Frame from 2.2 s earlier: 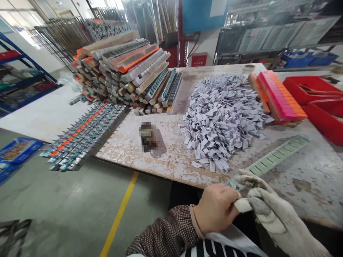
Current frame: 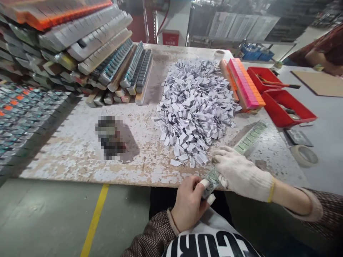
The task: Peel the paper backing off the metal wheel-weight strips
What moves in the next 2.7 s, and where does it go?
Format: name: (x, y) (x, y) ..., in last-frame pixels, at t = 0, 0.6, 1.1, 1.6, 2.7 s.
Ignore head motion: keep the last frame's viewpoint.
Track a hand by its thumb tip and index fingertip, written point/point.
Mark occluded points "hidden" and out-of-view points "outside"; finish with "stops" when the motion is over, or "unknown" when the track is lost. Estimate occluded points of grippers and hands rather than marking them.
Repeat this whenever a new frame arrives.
long pale green strip with clips: (232, 158) (230, 159) (232, 161) (233, 162) (240, 161)
right hand: (216, 176)/(218, 172) (217, 177)/(215, 173) (214, 181)/(217, 172) (217, 173)/(215, 169) (226, 173)/(223, 175)

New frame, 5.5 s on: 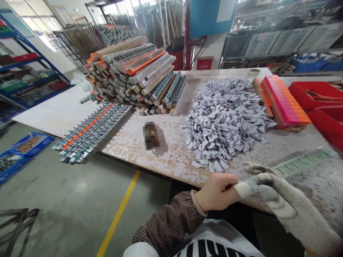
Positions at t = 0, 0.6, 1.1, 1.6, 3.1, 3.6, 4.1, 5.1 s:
long pale green strip with clips: hidden hidden (269, 175) (268, 172) (267, 173) (267, 173) (268, 172) (254, 180)
small gray-white flat piece: (253, 184) (268, 205) (266, 183) hidden hidden hidden hidden hidden
small gray-white flat piece: hidden hidden hidden hidden (240, 184) (258, 196) (254, 196) hidden
left hand: (256, 193)/(231, 195) (270, 217)/(240, 211) (244, 206)/(233, 188) (233, 201)/(231, 191) (239, 189)/(219, 190) (257, 203)/(232, 201) (253, 215)/(236, 199) (221, 172)/(225, 170)

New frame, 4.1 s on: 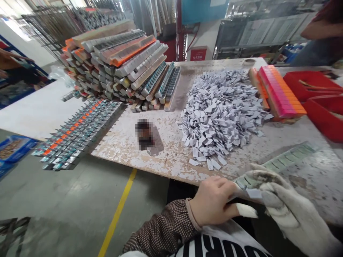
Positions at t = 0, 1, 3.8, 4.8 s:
long pale green strip with clips: (268, 168) (253, 177) (251, 178) (248, 177)
left hand: (255, 215)/(236, 198) (219, 170)/(224, 167) (208, 169)/(202, 165) (209, 167)/(210, 158)
right hand: (261, 187)/(257, 190) (243, 182)/(243, 182) (276, 179)/(270, 178) (252, 177)/(245, 175)

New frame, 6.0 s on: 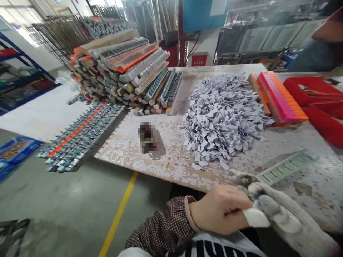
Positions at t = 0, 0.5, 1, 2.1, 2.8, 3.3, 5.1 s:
long pale green strip with clips: hidden hidden hidden (243, 188) (242, 185) hidden (232, 192)
small gray-white flat piece: hidden hidden hidden (200, 161) (236, 194) (257, 213) hidden
small gray-white flat piece: hidden hidden hidden hidden (200, 170) (200, 170) (236, 180)
left hand: (269, 225)/(240, 219) (260, 214)/(238, 214) (203, 166)/(204, 161) (205, 165)/(198, 162) (239, 196)/(216, 200) (257, 220)/(229, 222) (237, 185)/(227, 182)

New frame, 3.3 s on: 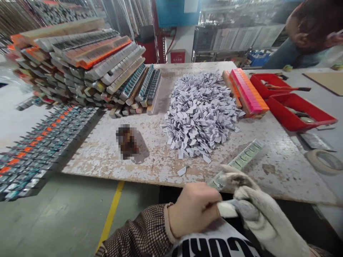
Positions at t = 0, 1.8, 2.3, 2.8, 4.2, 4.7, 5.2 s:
long pale green strip with clips: hidden (213, 187) hidden hidden (212, 186) (218, 181) (223, 177)
small gray-white flat piece: (182, 171) (217, 175) (242, 200) (230, 189) hidden hidden hidden
small gray-white flat piece: hidden hidden hidden hidden (217, 167) (239, 188) (238, 187)
left hand: (235, 212)/(212, 218) (217, 179)/(208, 178) (247, 211)/(219, 210) (226, 190)/(215, 192) (221, 171)/(215, 170) (250, 202)/(223, 204) (233, 189)/(220, 196)

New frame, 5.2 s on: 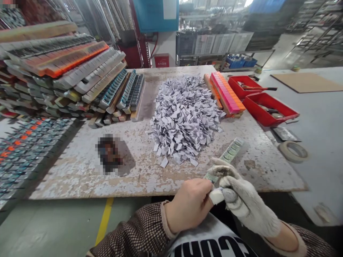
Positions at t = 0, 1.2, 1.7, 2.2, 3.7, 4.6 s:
long pale green strip with clips: (208, 182) (207, 185) (199, 193) (198, 193) (205, 180) (199, 191)
small gray-white flat piece: hidden hidden hidden (176, 163) (221, 187) hidden
left hand: (217, 195)/(206, 203) (211, 199)/(207, 186) (181, 168)/(179, 164) (174, 169)/(175, 167) (223, 191)/(212, 196) (195, 163)/(197, 165)
right hand: (222, 176)/(212, 164) (226, 165)/(219, 160) (218, 168)/(218, 169) (214, 166)/(215, 165) (230, 175)/(220, 167) (222, 160)/(216, 157)

